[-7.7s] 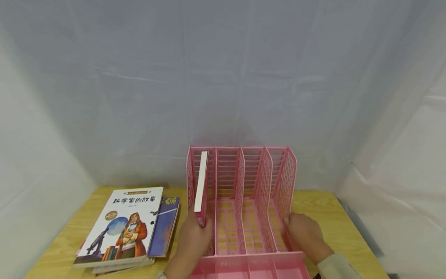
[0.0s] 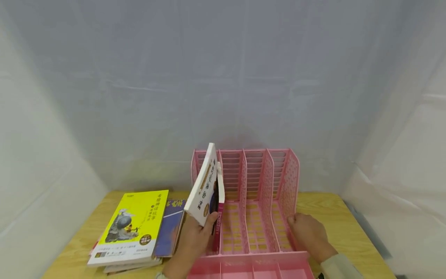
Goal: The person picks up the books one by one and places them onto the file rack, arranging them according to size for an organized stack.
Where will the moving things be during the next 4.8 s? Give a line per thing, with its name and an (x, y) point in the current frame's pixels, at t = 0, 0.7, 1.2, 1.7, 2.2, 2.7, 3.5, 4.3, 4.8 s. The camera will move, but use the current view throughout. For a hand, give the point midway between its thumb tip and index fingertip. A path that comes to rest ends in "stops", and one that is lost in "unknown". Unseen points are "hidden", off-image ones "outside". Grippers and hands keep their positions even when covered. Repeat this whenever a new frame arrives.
white illustrated book: (206, 190) (216, 200) (216, 201) (216, 202) (215, 201) (214, 201) (214, 203) (211, 205) (211, 205)
left hand: (204, 200) (218, 210) (217, 216) (217, 218) (215, 215) (212, 216) (210, 216) (129, 207) (113, 225)

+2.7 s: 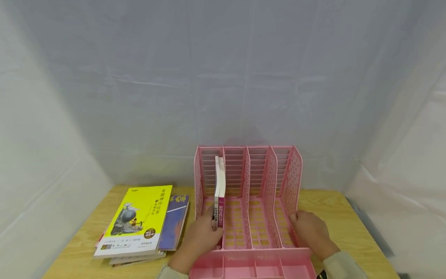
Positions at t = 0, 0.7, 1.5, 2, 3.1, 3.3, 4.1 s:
yellow paperback book: (138, 219) (138, 219) (138, 219) (140, 219) (138, 221) (138, 220) (132, 177)
left hand: (215, 212) (213, 212) (134, 202) (118, 219) (115, 222) (116, 220) (115, 192)

